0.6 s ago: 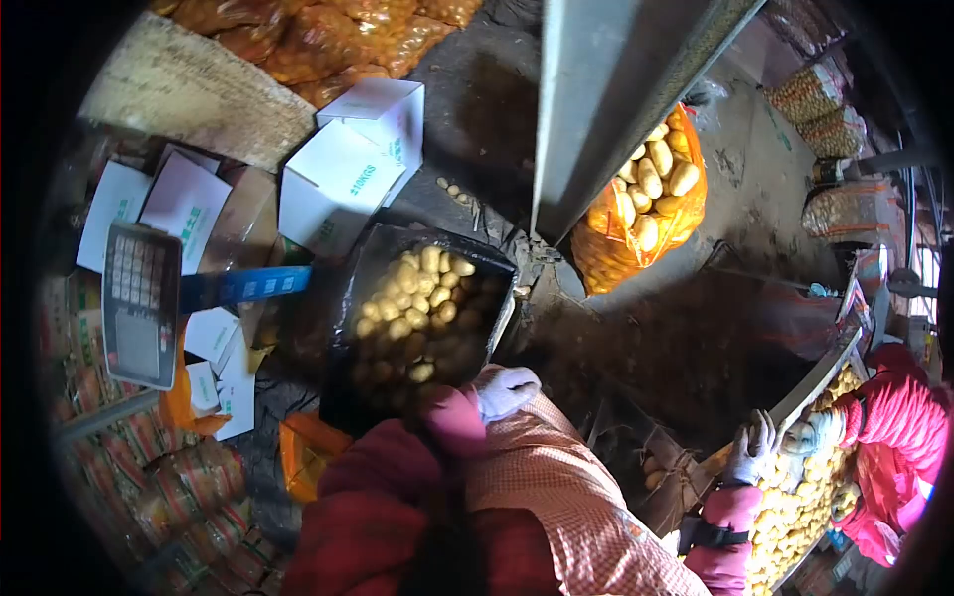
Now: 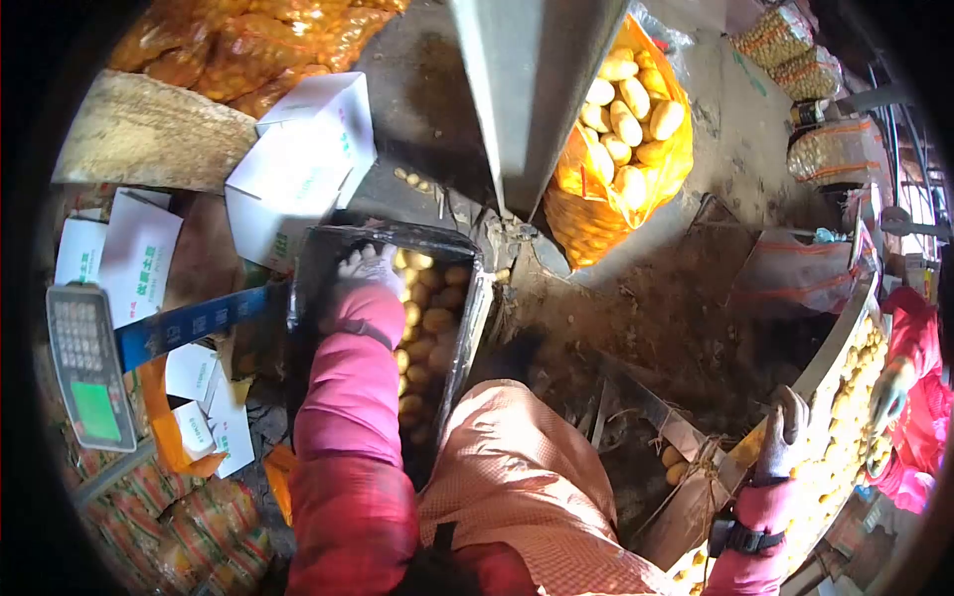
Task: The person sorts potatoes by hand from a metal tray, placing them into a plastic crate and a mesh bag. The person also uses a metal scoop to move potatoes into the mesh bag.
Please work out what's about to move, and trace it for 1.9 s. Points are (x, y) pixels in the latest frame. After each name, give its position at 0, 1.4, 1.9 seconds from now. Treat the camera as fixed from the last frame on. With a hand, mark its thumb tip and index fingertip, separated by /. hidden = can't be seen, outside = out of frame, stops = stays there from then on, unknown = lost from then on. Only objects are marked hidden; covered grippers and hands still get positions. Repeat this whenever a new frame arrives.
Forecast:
left hand: (398, 271)/(387, 246) (395, 511)/(394, 499) (584, 314)/(571, 300)

